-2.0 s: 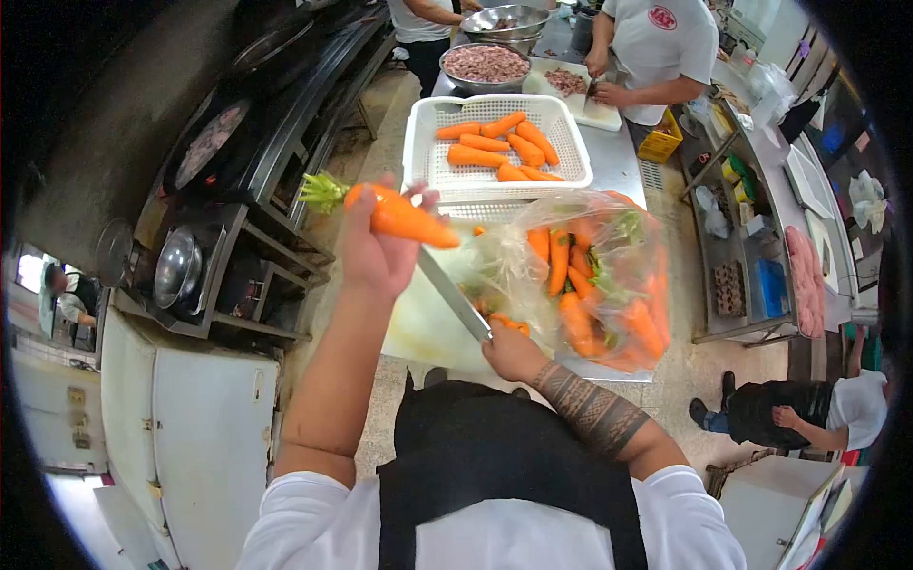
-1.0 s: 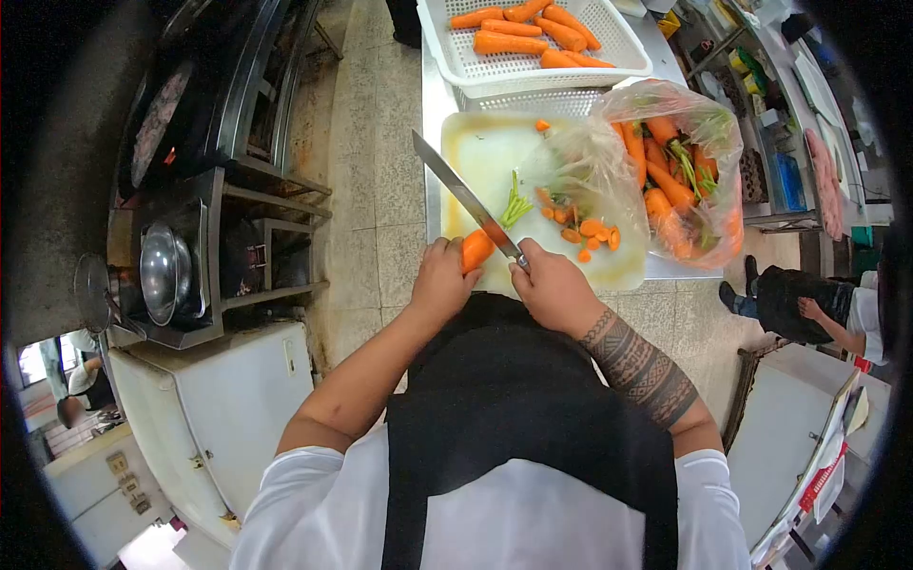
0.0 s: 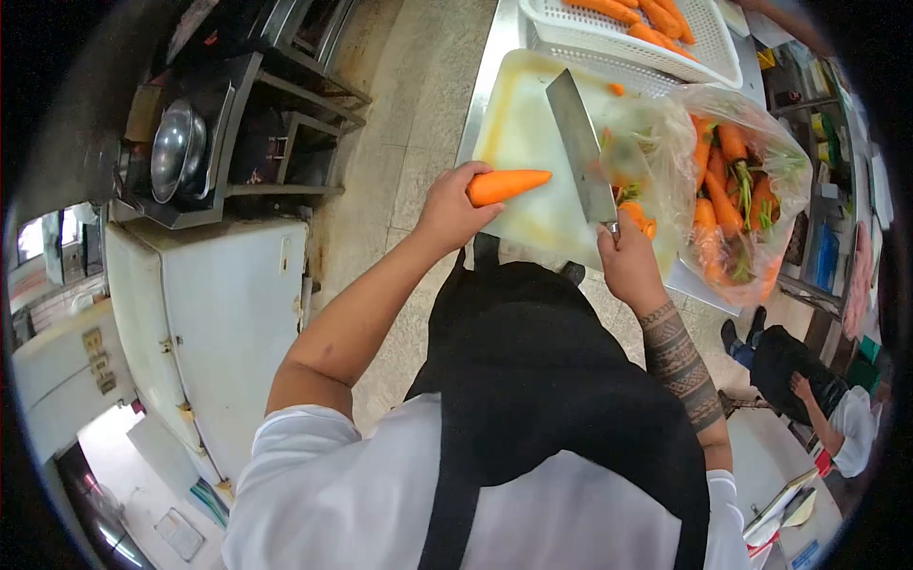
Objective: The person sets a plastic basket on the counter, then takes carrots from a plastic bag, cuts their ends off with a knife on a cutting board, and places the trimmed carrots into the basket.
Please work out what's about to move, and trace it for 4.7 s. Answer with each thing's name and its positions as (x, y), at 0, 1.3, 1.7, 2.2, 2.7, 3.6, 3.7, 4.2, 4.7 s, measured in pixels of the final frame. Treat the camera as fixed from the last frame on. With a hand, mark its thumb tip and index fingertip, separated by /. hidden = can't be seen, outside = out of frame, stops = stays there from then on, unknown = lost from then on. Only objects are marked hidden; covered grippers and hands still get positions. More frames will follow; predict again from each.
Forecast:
large steel kitchen knife: (583, 150) (613, 183) (602, 140) (602, 131) (615, 198) (528, 135) (529, 139) (574, 149) (554, 152)
tapered orange carrot: (506, 185) (679, 44) stops
short orange carrot: hidden hidden hidden (668, 131) (571, 108) (500, 186) (502, 187) (500, 181) (495, 193)
left hand: (497, 206)/(485, 170) (699, 103)/(698, 94) (720, 222)/(723, 218) (700, 212)/(724, 195) (674, 90)/(670, 87) (517, 208)/(501, 178) (519, 209)/(503, 178) (549, 209)/(538, 165) (517, 214)/(509, 180)
right hand: (599, 231)/(608, 229) (619, 243)/(625, 238) (616, 248)/(620, 236) (621, 247)/(624, 239) (621, 242)/(628, 234) (572, 222)/(585, 217) (571, 222)/(583, 217) (599, 226)/(608, 223) (590, 238)/(603, 233)

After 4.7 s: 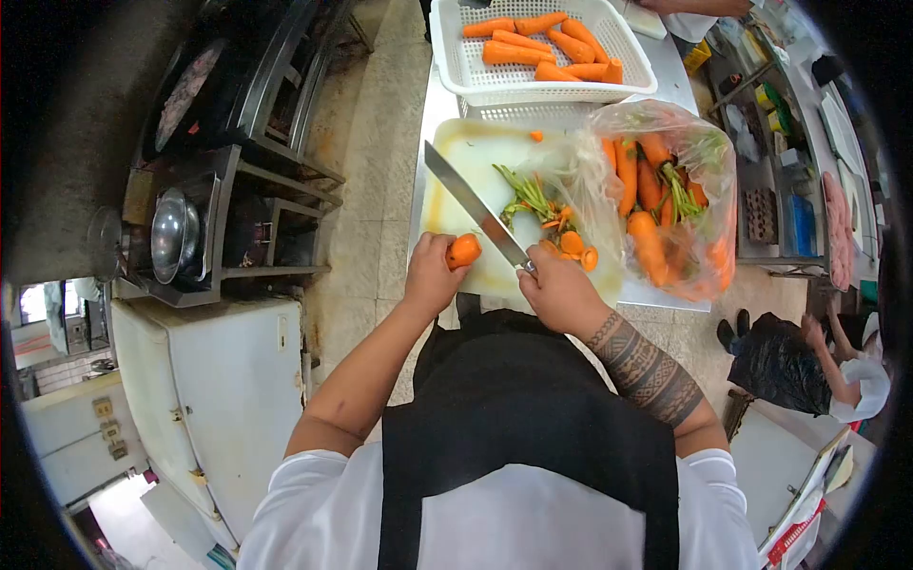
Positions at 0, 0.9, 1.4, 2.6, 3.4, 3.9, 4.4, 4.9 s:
large steel kitchen knife: (478, 208) (504, 201) (471, 200) hidden (541, 225) (494, 178) (455, 195) (515, 196)
short orange carrot: (462, 252) (454, 244) (454, 249) (554, 43) stops
thick orange carrot: (648, 247) (648, 247) (648, 247) hidden (532, 159) (441, 244) (440, 244) (418, 233)
left hand: (465, 268)/(453, 240) (464, 259)/(443, 229) (451, 268)/(431, 244) (664, 275)/(678, 275) (499, 164)/(488, 156) (418, 265)/(407, 259) (417, 264)/(408, 258) (404, 231)/(384, 195)
right hand: (522, 275)/(535, 268) (529, 265)/(541, 260) (503, 264)/(515, 253) (558, 284)/(555, 266) (557, 271)/(564, 268) (529, 257)/(543, 253) (498, 260)/(512, 254) (546, 260)/(557, 255)

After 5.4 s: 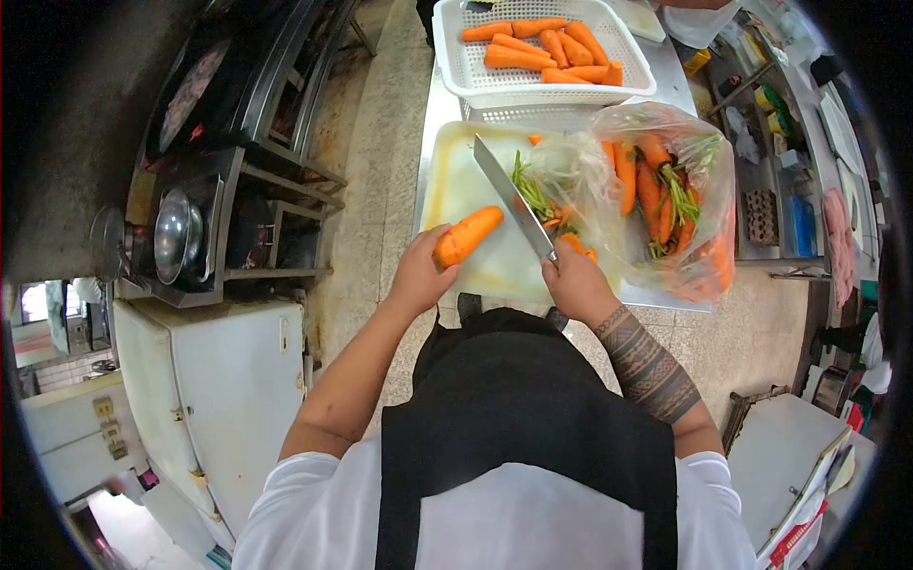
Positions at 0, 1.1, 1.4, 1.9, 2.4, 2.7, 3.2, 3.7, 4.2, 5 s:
large steel kitchen knife: (514, 198) (537, 211) (538, 213) (547, 244) (508, 182) (501, 179) (548, 236) (534, 210) (480, 192) (510, 195)
thick orange carrot: (468, 235) (530, 55) (542, 53) stops
slender orange carrot: hidden (627, 180) (627, 180) (627, 180) (627, 180) (611, 158) (613, 150) (463, 245) (467, 252) (457, 226)
left hand: (458, 267)/(448, 227) (500, 78)/(481, 49) (503, 115)/(491, 83) (626, 195)/(644, 188) (614, 203)/(613, 197) (616, 197)/(615, 188) (598, 136)/(588, 123) (440, 260)/(433, 247) (447, 275)/(440, 260) (466, 232)/(454, 206)
right hand: (547, 261)/(558, 256) (563, 276)/(571, 275) (565, 283)/(573, 282) (560, 290)/(568, 283) (562, 290)/(569, 283) (560, 289)/(568, 279) (564, 277)/(576, 268) (560, 275)/(572, 272) (521, 265)/(533, 263) (540, 255)/(550, 251)

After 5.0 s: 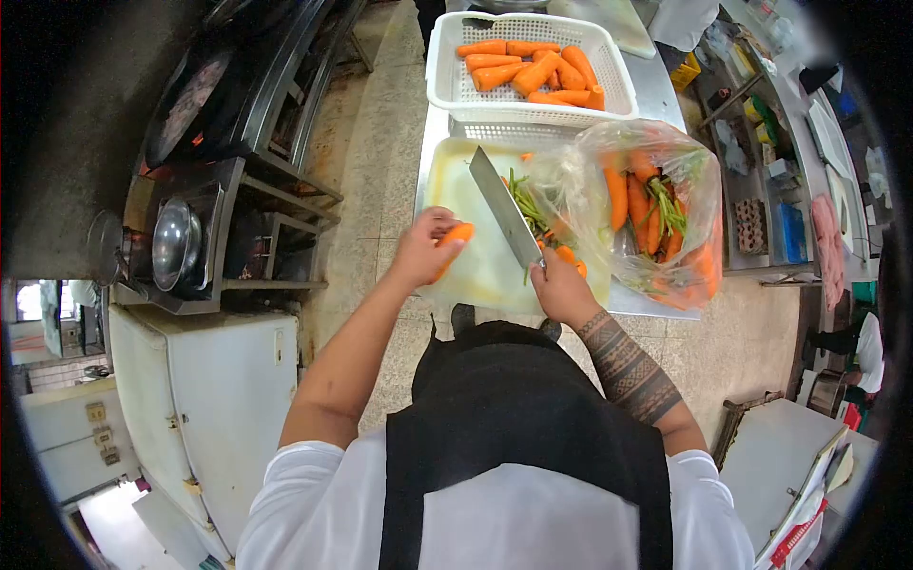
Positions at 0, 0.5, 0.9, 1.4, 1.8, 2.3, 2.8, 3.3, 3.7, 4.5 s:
large steel kitchen knife: (505, 209) (477, 197) (527, 222) (538, 241) (518, 197) (521, 204) (499, 204) (469, 217) (485, 224) (479, 224)
slender orange carrot: (454, 239) (469, 261) (446, 203) (614, 107) stops
long orange carrot: (616, 195) (616, 195) (616, 195) (616, 195) (622, 184) (585, 250) (459, 263) stops
left hand: (462, 245)/(451, 220) (457, 286)/(451, 252) (452, 226)/(432, 207) (604, 186)/(600, 179) (639, 203)/(617, 194) (589, 258)/(597, 253) (456, 286)/(441, 258) stops
right hand: (533, 266)/(543, 263) (512, 268)/(523, 264) (554, 279)/(563, 279) (553, 291)/(561, 289) (550, 294)/(555, 282) (549, 289)/(552, 270) (532, 274)/(544, 273) (508, 280)/(521, 279) (517, 281)/(528, 281) (520, 292)/(531, 288)

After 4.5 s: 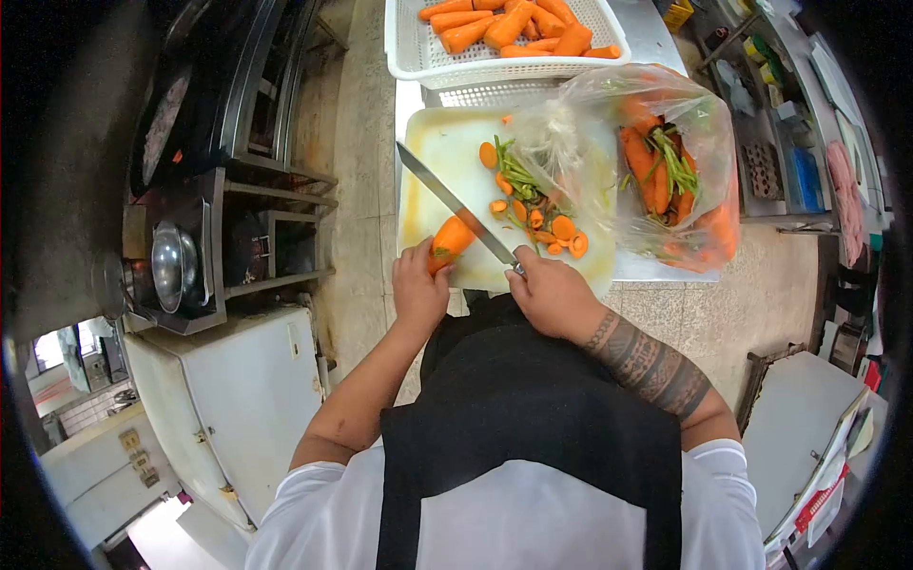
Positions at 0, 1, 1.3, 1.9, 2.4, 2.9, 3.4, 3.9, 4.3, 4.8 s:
large steel kitchen knife: (458, 205) (506, 190) (509, 191) (466, 185) (485, 216) (515, 202) (515, 170) (563, 248) (552, 227) (497, 163)
long orange carrot: (451, 241) (460, 236) (446, 236) (449, 240) (391, 107) (506, 38) (475, 52) stops
pointed orange carrot: hidden hidden hidden hidden hidden hidden hidden hidden (585, 132) (439, 247)
left hand: (445, 268)/(430, 239) (471, 257)/(451, 221) (462, 258)/(443, 214) (439, 274)/(415, 246) (368, 130)/(360, 130) (440, 47)/(420, 9) (643, 163)/(644, 153) (622, 138)/(622, 135) (607, 154)/(571, 109) (452, 265)/(430, 237)
right hand: (512, 276)/(525, 269) (540, 254)/(551, 248) (543, 258)/(557, 253) (508, 250)/(522, 244) (531, 286)/(544, 279) (552, 269)/(562, 264) (557, 273)/(568, 266) (572, 279)/(582, 274) (572, 273)/(578, 256) (537, 256)/(548, 248)

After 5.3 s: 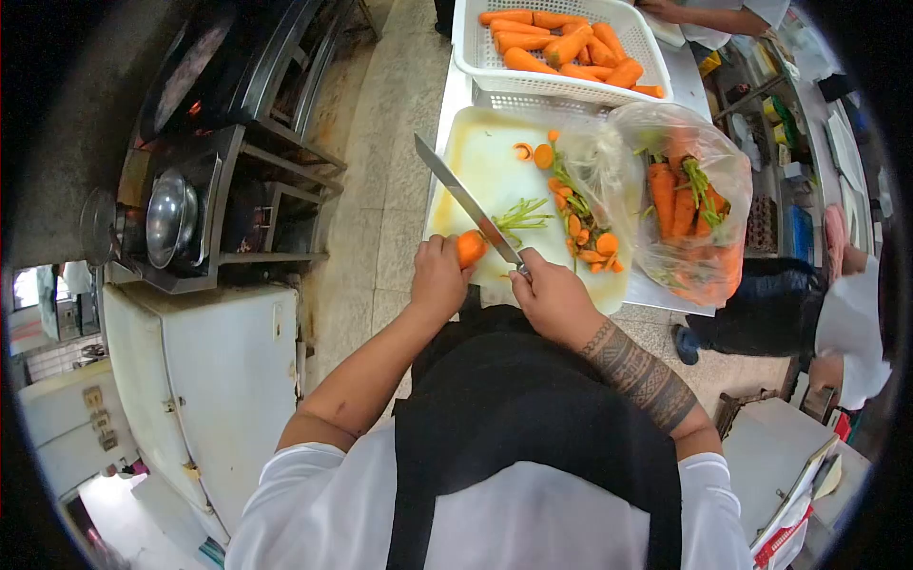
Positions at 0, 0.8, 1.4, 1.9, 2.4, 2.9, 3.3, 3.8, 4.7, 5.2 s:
large steel kitchen knife: (468, 201) (471, 206) (526, 171) (553, 203) (572, 234) (553, 169) (573, 232) (569, 179) (496, 192) (486, 203)
pointed orange carrot: (468, 249) (468, 250) (473, 247) (446, 177) (567, 44) stops
fat carrot with green stalks: hidden hidden hidden hidden hidden hidden (657, 167) (486, 231) (485, 236) (486, 239)
left hand: (467, 270)/(457, 239) (471, 267)/(459, 235) (472, 267)/(459, 239) (466, 194)/(437, 180) (658, 167)/(650, 158) (654, 173)/(644, 165) (661, 164)/(636, 109) (486, 261)/(470, 226) stops
right hand: (514, 276)/(528, 271) (510, 274)/(521, 269) (555, 251)/(567, 253) (579, 269)/(587, 268) (587, 282)/(592, 266) (589, 283)/(594, 271) (587, 277)/(594, 271) (583, 262)/(588, 260) (537, 268)/(550, 265) (520, 267)/(529, 260)

